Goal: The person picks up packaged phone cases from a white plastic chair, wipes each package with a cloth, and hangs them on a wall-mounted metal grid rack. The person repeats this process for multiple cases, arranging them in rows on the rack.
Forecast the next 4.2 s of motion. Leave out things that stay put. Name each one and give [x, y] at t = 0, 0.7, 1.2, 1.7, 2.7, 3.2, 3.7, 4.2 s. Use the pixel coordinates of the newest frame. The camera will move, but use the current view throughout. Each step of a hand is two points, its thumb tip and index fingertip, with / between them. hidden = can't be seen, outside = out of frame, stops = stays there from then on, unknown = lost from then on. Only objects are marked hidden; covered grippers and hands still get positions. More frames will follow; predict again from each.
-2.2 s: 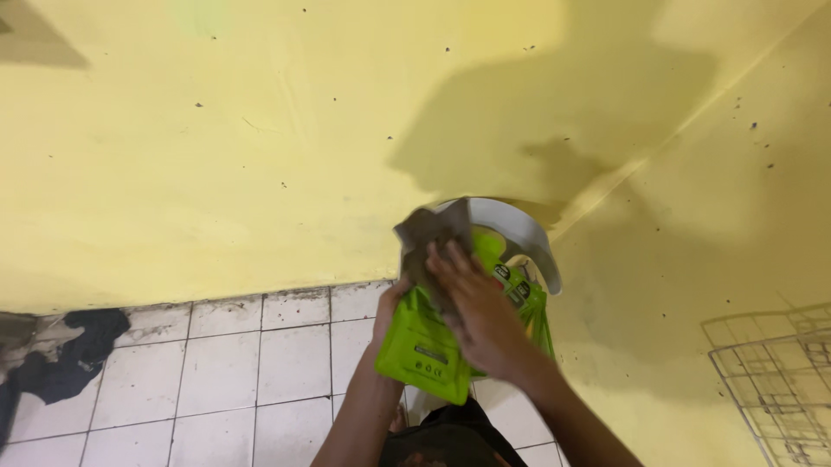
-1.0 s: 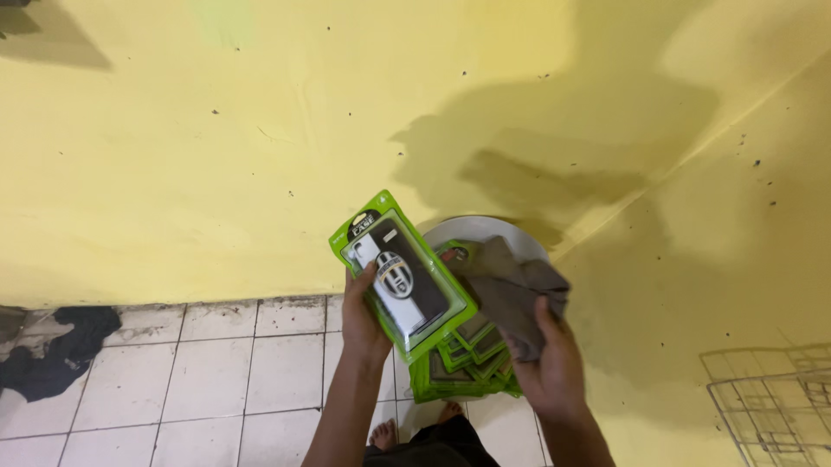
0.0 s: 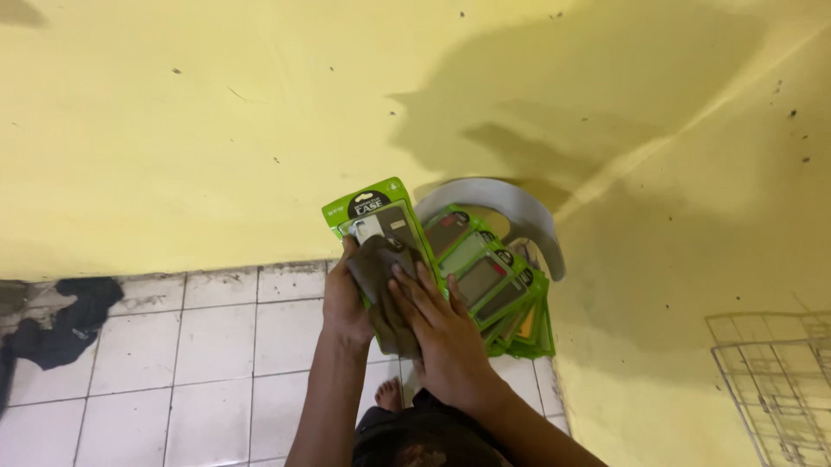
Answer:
Juventus phone case in green package: [386, 266] [440, 285] [438, 295] [429, 307] [302, 345] [137, 344] outside outside
gray-brown wiping cloth: [388, 288] [464, 304] [489, 248] [471, 273] [484, 258] stops
left hand: [345, 236]/[386, 232] [422, 250]/[454, 248] [421, 261]/[441, 259] [408, 274]/[429, 273] [232, 341]/[263, 326] outside/[16, 398] outside outside
right hand: [415, 353]/[397, 287] [483, 316]/[474, 267] [506, 252]/[502, 215] [487, 291]/[470, 265] [303, 325]/[306, 338] [85, 341]/[82, 343] outside outside

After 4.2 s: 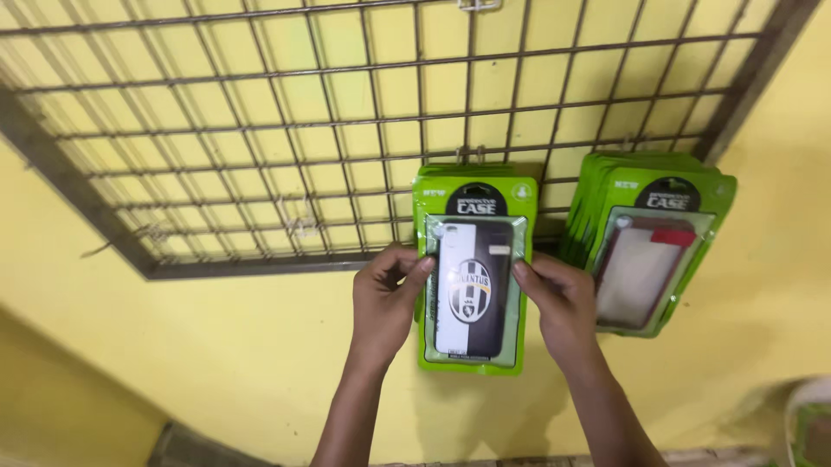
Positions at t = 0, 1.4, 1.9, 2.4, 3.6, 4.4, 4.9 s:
Juventus phone case in green package: [473, 275] [343, 221] hidden hidden hidden hidden hidden
dark red-trimmed phone case in green package: [782, 414] [782, 414] [782, 414] [782, 414] [811, 397] outside outside
left hand: [430, 263]/[431, 265] [467, 431]/[471, 433] outside outside outside/[782, 379] outside outside
right hand: [516, 267]/[511, 278] outside outside outside outside outside outside

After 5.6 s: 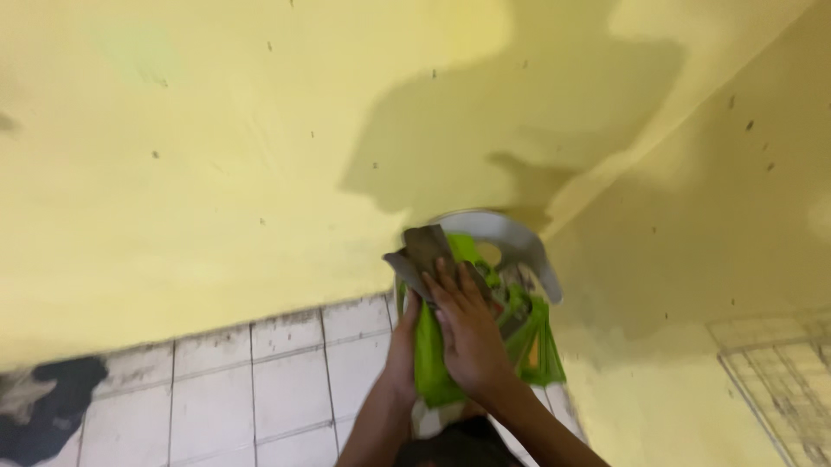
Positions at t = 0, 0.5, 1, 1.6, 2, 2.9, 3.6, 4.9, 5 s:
dark red-trimmed phone case in green package: [444, 322] [415, 295] [450, 337] [426, 277] [409, 305] [401, 301] [434, 353] [376, 425] [343, 450]
gray-brown wiping cloth: [426, 263] [398, 330] [427, 252] [470, 286] [562, 286] [414, 354] [488, 282] [461, 304] [461, 304]
left hand: [408, 295]/[444, 282] [381, 273]/[435, 262] [418, 302]/[471, 296] [395, 292]/[375, 269] [391, 301]/[395, 278] [360, 280]/[401, 266] [403, 330]/[420, 319] [324, 434]/[351, 404] [281, 459]/[315, 429]
right hand: [439, 313]/[425, 273] [432, 380]/[413, 343] [447, 287]/[443, 243] [461, 341]/[463, 315] [552, 317]/[549, 293] [447, 406]/[427, 360] [509, 286]/[498, 265] [374, 385]/[372, 381] [329, 422]/[322, 407]

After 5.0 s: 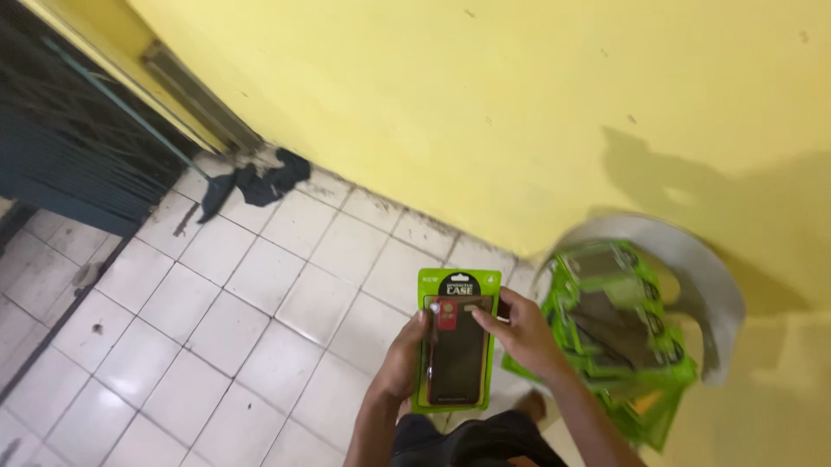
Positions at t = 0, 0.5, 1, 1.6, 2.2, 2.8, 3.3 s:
dark red-trimmed phone case in green package: [456, 341] [331, 273] [282, 136] outside outside outside hidden
left hand: [422, 308]/[451, 310] [260, 252]/[293, 247] [204, 95]/[214, 105] outside outside outside [348, 188]/[362, 182]
right hand: [477, 311]/[474, 297] [316, 241]/[316, 235] [258, 90]/[264, 90] outside outside [271, 27]/outside [357, 242]/[401, 245]

